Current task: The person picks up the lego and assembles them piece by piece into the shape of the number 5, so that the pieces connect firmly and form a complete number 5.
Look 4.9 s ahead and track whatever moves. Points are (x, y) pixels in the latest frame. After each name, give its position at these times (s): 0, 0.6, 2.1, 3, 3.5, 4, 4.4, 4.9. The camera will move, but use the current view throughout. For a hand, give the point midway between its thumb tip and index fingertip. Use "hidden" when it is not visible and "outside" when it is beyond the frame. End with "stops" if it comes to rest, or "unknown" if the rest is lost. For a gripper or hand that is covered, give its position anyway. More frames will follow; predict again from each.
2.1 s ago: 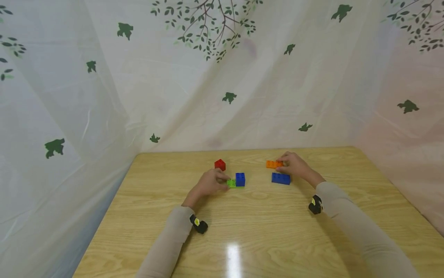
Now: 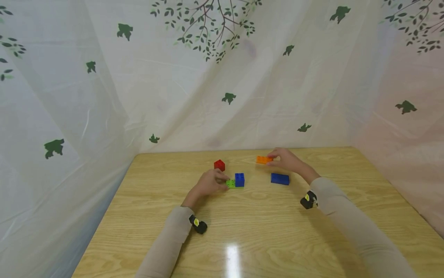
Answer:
long orange lego brick: (264, 160) (251, 160) (235, 169) (234, 174) stops
right hand: (267, 162) (253, 161) (238, 171) (236, 174) stops

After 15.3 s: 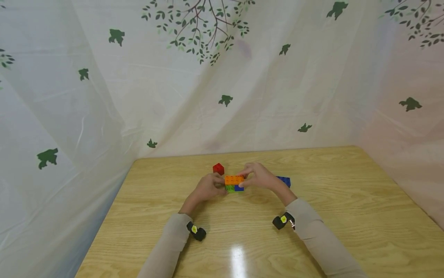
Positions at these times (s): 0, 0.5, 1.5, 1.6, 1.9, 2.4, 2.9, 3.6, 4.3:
left hand: (229, 189) (229, 189) (228, 189) (228, 189) (229, 189) (229, 189) (229, 189) (223, 180) (221, 165)

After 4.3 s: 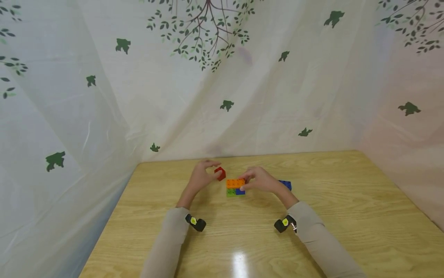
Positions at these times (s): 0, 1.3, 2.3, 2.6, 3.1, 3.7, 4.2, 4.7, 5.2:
small red lego brick: (221, 173) (219, 173) (219, 173) (219, 173) (219, 172) (217, 172) (217, 170) (214, 163) (213, 155)
left hand: (222, 168) (221, 174) (219, 176) (219, 176) (218, 176) (217, 175) (216, 173) (213, 167) (212, 159)

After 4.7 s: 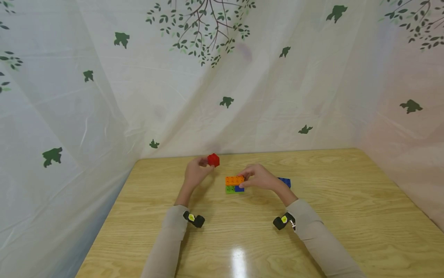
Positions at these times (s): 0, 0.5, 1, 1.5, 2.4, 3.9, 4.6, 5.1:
small red lego brick: (214, 161) (213, 152) (214, 150) (219, 152) (227, 164) (230, 173) stops
left hand: (212, 164) (211, 156) (213, 154) (217, 155) (225, 167) (228, 175) stops

